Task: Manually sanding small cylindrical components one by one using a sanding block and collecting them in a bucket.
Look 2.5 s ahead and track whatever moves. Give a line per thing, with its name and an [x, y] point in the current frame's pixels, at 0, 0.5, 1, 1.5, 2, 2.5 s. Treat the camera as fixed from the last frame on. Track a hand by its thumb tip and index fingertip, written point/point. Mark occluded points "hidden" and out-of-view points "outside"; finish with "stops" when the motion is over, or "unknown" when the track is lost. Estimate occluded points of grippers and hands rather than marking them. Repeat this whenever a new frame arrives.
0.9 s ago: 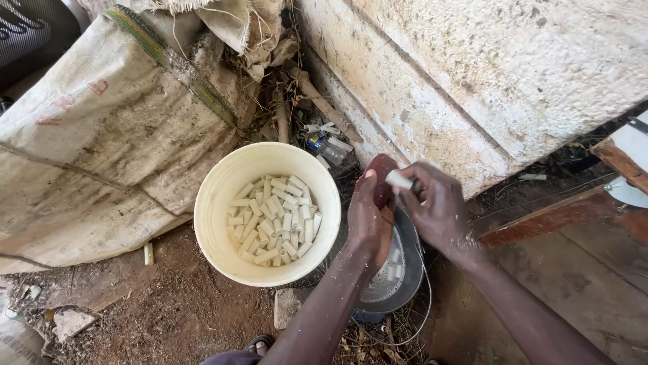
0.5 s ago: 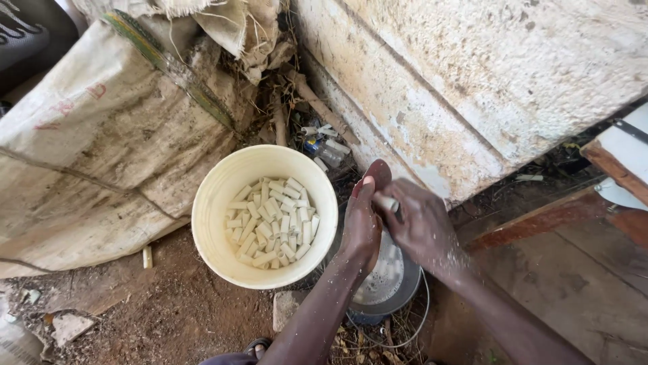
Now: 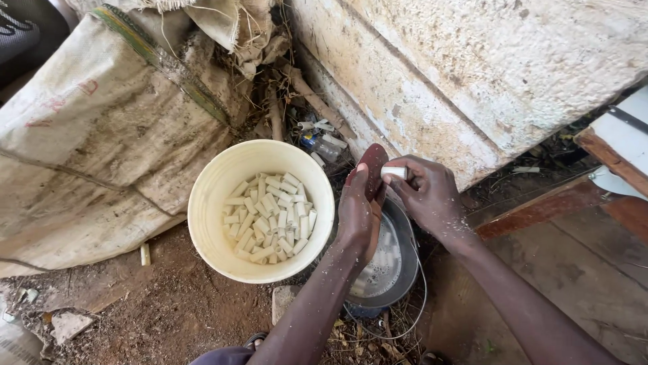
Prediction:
dark red sanding block: [373, 165] [372, 171] [375, 179] [374, 167] [379, 174] [371, 173]
right hand: [389, 179]/[385, 170] [390, 179]/[388, 169] [395, 163]/[398, 153] [390, 181]/[390, 168] [400, 174]/[404, 163] [392, 172]/[388, 160]

